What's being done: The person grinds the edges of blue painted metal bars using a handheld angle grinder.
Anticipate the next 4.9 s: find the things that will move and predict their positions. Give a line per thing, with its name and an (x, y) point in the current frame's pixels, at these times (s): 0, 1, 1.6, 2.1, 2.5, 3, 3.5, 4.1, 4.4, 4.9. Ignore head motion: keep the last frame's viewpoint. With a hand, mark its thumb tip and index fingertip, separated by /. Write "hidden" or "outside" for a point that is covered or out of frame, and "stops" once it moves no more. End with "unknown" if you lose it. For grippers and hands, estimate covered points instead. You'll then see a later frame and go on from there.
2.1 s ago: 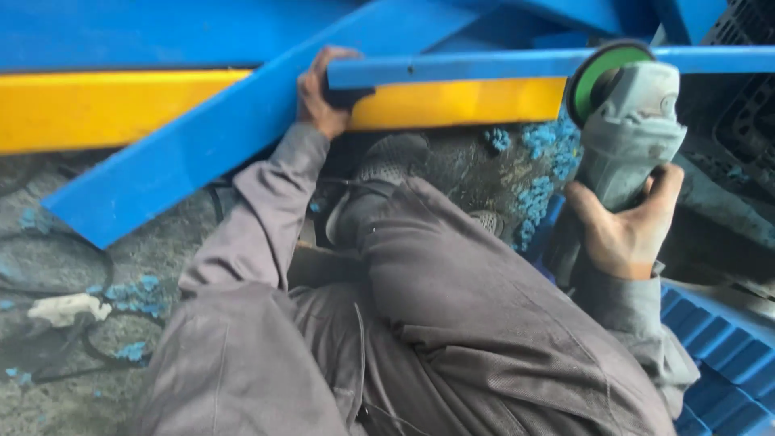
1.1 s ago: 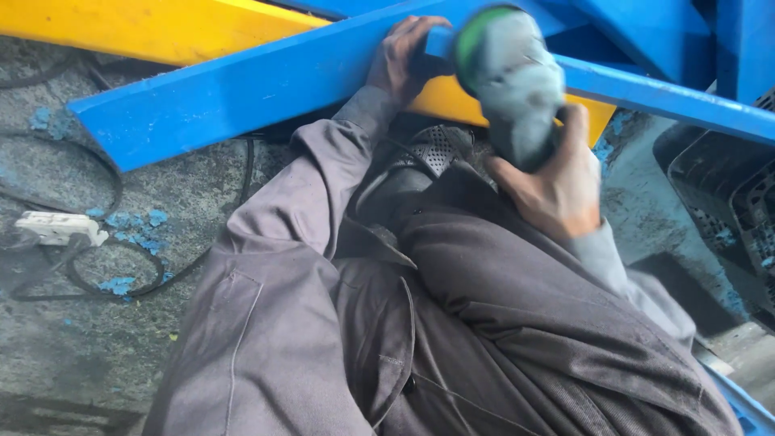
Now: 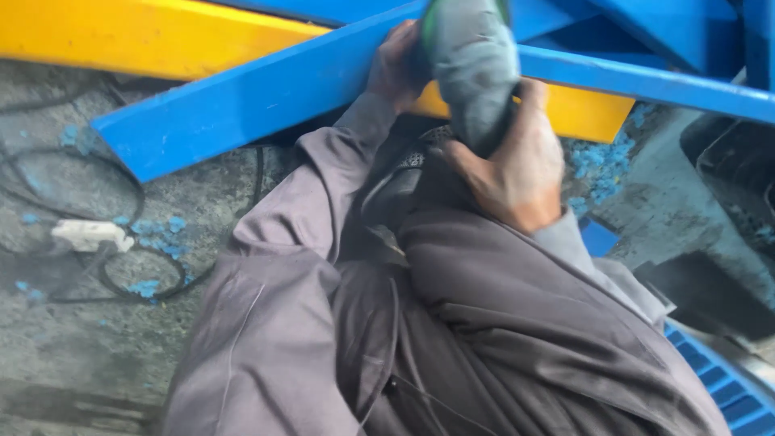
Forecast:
angle grinder with green disc: (475, 75) (522, 104) (558, 115) (705, 154) (761, 356) (716, 396) (655, 396) (671, 353) (633, 344) (608, 332)
long blue bar: (618, 82) (650, 86) (637, 99) (624, 92) (719, 94) outside outside outside outside outside
left hand: (439, 67)/(435, 32) (455, 71)/(446, 33) (457, 73)/(446, 35) (455, 76)/(441, 37) (454, 65)/(444, 26) (637, 107)/(669, 56) (774, 139)/outside unknown
right hand: (454, 144)/(523, 85) (503, 169)/(576, 121) (529, 172)/(601, 131) (653, 182)/(712, 156) outside (714, 408)/(695, 376) (658, 396)/(641, 373) (673, 359)/(658, 345) (647, 348)/(625, 333) (627, 334)/(605, 318)

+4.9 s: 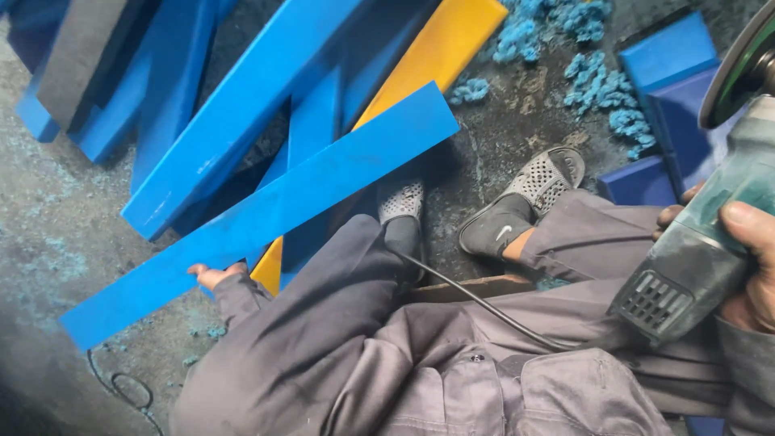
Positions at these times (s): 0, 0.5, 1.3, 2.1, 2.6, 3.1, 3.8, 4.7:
angle grinder with green disc: (712, 230) (696, 234) (642, 224) (421, 183) (346, 186) (327, 186) (319, 193) (408, 132)
long blue bar: (266, 212) (315, 177) (277, 202) (265, 227) (269, 217) stops
left hand: (186, 264)/(200, 244) (306, 200)/(274, 160) (279, 219)/(258, 210) (289, 216)/(275, 200) (294, 212)/(277, 195) (297, 212)/(276, 196) (291, 208)/(274, 195) (289, 212)/(272, 199)
right hand: (738, 213)/(701, 208) (711, 232)/(680, 223) (651, 228)/(624, 216) (415, 237)/(429, 165) (360, 232)/(369, 177) (346, 229)/(350, 173) (342, 236)/(345, 179) (412, 185)/(424, 132)

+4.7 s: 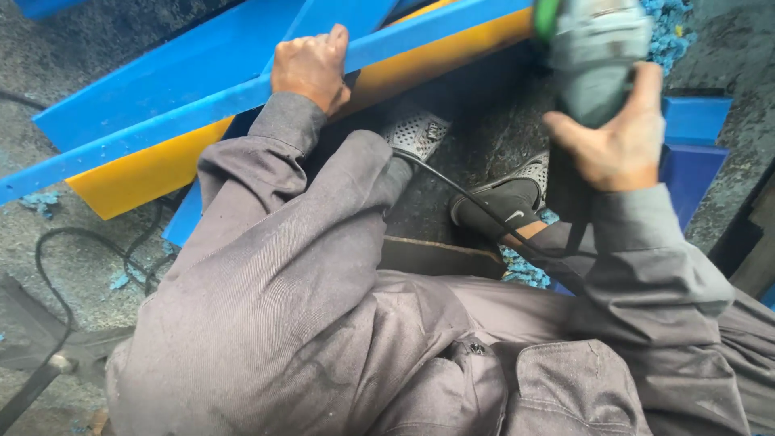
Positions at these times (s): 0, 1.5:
angle grinder with green disc: (593, 67) (696, 84)
long blue bar: (309, 73) (340, 61)
left hand: (338, 80)/(334, 51) (317, 92)/(323, 50)
right hand: (548, 130)/(611, 78) (663, 88)/(733, 57)

